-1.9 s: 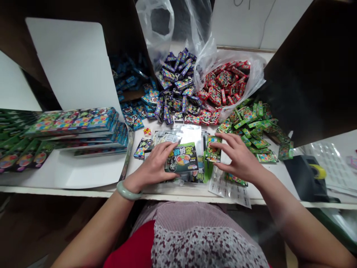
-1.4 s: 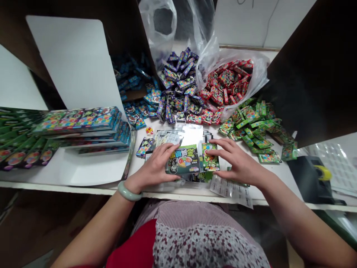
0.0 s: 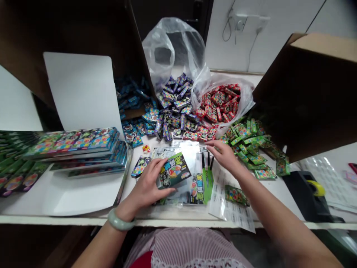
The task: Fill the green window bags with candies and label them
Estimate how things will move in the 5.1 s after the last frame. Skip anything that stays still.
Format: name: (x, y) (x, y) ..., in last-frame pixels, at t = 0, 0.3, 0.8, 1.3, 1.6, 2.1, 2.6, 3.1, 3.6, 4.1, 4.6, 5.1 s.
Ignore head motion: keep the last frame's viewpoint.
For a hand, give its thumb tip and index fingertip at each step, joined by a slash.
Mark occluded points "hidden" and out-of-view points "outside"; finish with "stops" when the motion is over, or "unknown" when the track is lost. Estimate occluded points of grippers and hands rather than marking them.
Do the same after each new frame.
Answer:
green window bag: (172, 172) (169, 173) (167, 170) (173, 175) (175, 179) (173, 174) (165, 171) (161, 173) (166, 177) (173, 181) (171, 175) (153, 178)
red candy box: (203, 134) (202, 132) (199, 158) (197, 171) (197, 173) hidden hidden hidden hidden hidden hidden hidden
purple candy box: hidden hidden hidden hidden hidden (188, 125) (192, 114) (197, 146) (194, 164) (195, 175) (184, 168) hidden
left hand: (174, 187)/(171, 159) (170, 186)/(167, 159) (169, 185)/(165, 158) (173, 192)/(170, 161) (174, 199)/(175, 165) (173, 191)/(169, 160) (163, 187)/(159, 158) (163, 188)/(158, 160) (166, 194)/(162, 164) (171, 199)/(170, 165) (172, 196)/(167, 163) (156, 206)/(148, 164)
right hand: (205, 148)/(202, 146) (202, 138)/(202, 132) (199, 169)/(195, 150) (207, 184)/(191, 160) (205, 182)/(187, 164) (191, 170)/(185, 158) (195, 119)/(195, 117) (199, 150)/(198, 145) (198, 172)/(192, 153) (205, 184)/(187, 169) (189, 182)/(180, 155) (158, 131)/(157, 129)

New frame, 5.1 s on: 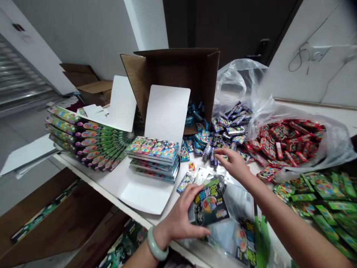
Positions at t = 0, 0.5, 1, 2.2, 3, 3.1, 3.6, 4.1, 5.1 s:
green window bag: (208, 203) (205, 204) (204, 198) (227, 212) (232, 218) (233, 225) (232, 248) (231, 257) (228, 248)
blue candy box: (204, 137) (204, 134) (243, 184) (279, 228) (255, 216) (252, 211) (240, 213) (238, 223) hidden
left hand: (210, 240)/(203, 186) (206, 239)/(200, 186) (207, 220)/(202, 183) (224, 235)/(227, 194) (234, 238)/(230, 198) (235, 228)/(230, 198) (228, 228)/(224, 198) (226, 216)/(226, 212) (221, 212)/(220, 208)
right hand: (216, 155)/(213, 151) (206, 138)/(204, 135) (251, 180)/(250, 175) (280, 248)/(259, 209) (252, 229)/(247, 207) (255, 224)/(252, 205) (254, 223)/(251, 217) (245, 224)/(247, 223) (273, 226)/(266, 212)

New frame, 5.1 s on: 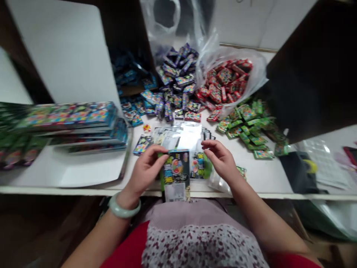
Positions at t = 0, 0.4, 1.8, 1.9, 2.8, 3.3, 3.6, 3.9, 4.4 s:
green window bag: (176, 177) (183, 175) (178, 180) (178, 179) (53, 115) (59, 113) stops
green window bag: hidden hidden hidden hidden (163, 157) (164, 155) (165, 151) (169, 153) (176, 149)
left hand: (167, 155)/(167, 153) (174, 151)/(172, 148) (176, 157)/(172, 151) (176, 167)/(174, 154) (78, 137)/(76, 114) (173, 169)/(171, 153) (165, 158)/(163, 143) (157, 138)/(163, 134) (168, 147)/(174, 138)
right hand: (209, 149)/(205, 143) (233, 153)/(233, 153) (177, 152)/(179, 151) (176, 153)/(180, 153) (194, 138)/(192, 138) (171, 144)/(168, 135) (178, 135)/(177, 133) (180, 136)/(178, 131) (187, 135)/(183, 134)

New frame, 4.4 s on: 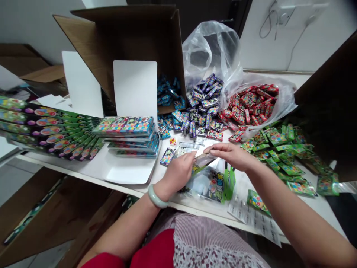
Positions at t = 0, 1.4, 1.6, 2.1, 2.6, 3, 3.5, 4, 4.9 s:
green window bag: (199, 163) (208, 189) (207, 190) (205, 198) (203, 197) (199, 198) (203, 200) (205, 193) (210, 195)
left hand: (192, 159)/(197, 152) (202, 161)/(200, 153) (196, 159)/(197, 154) (196, 163)/(197, 165) (199, 166)/(197, 164) (196, 162)/(195, 165) (198, 172)/(200, 173) (197, 166)/(198, 167) (206, 167)/(205, 167)
right hand: (211, 151)/(206, 150) (224, 170)/(226, 156) (223, 171)/(221, 158) (220, 166)/(222, 165) (215, 168)/(216, 170) (208, 164)/(211, 168) (217, 176)/(215, 173) (256, 165)/(253, 162) (248, 170)/(249, 173)

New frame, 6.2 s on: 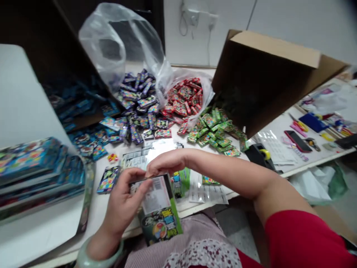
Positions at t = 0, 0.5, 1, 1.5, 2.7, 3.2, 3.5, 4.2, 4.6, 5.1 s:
green window bag: (157, 208) (140, 169) (154, 179) (154, 188) (162, 177) (159, 182) (153, 181) (142, 178) (136, 182) (132, 187)
green candy box: hidden (226, 126) (218, 134) (162, 170) (187, 160) (180, 175) hidden hidden hidden hidden
red candy box: (183, 129) (183, 129) (183, 129) (183, 129) (183, 129) (183, 129) (183, 129) (180, 125) (170, 149) (170, 158)
left hand: (149, 179)/(145, 173) (114, 162)/(111, 162) (135, 179)/(129, 171) (164, 174)/(161, 170) (162, 194)/(157, 161) (162, 201)/(156, 166) (158, 198)/(149, 165) (147, 193)/(135, 163) (144, 197)/(130, 166) (140, 203)/(125, 173)
right hand: (146, 178)/(153, 176) (221, 130)/(222, 121) (216, 144)/(219, 135) (169, 184)/(165, 173) (190, 173)/(184, 153) (186, 188)/(170, 168) (172, 192)/(164, 167) (177, 129)/(176, 128) (175, 146)/(171, 140) (173, 169)/(169, 153)

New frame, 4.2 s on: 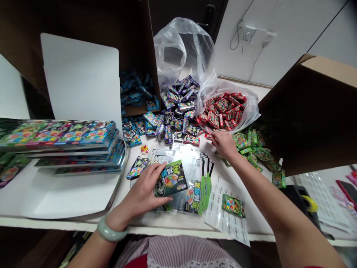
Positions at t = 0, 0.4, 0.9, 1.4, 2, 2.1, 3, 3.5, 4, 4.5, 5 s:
green window bag: (169, 179) (165, 182) (160, 186) (169, 186) (175, 189) (176, 190) (170, 179) (164, 175) (165, 178) (175, 185) (174, 180)
red candy box: (210, 136) (196, 157) (194, 166) (198, 179) (204, 188) (203, 187) hidden hidden hidden hidden hidden
purple candy box: hidden hidden hidden hidden hidden (195, 137) (192, 131) (206, 146) (195, 170) (200, 185) (190, 174)
left hand: (169, 196)/(168, 163) (167, 199)/(163, 165) (162, 204)/(159, 170) (168, 207)/(166, 169) (175, 212)/(175, 170) (175, 214)/(175, 171) (169, 197)/(167, 162) (165, 192)/(161, 161) (166, 196)/(162, 164) (172, 205)/(173, 168) (175, 203)/(171, 166)
right hand: (209, 140)/(207, 138) (204, 157)/(201, 149) (197, 180)/(196, 162) (203, 198)/(192, 172) (211, 207)/(198, 182) (207, 206)/(195, 181) (192, 132)/(196, 128) (201, 151)/(201, 146) (194, 178)/(195, 157) (205, 201)/(194, 182) (193, 194)/(188, 166)

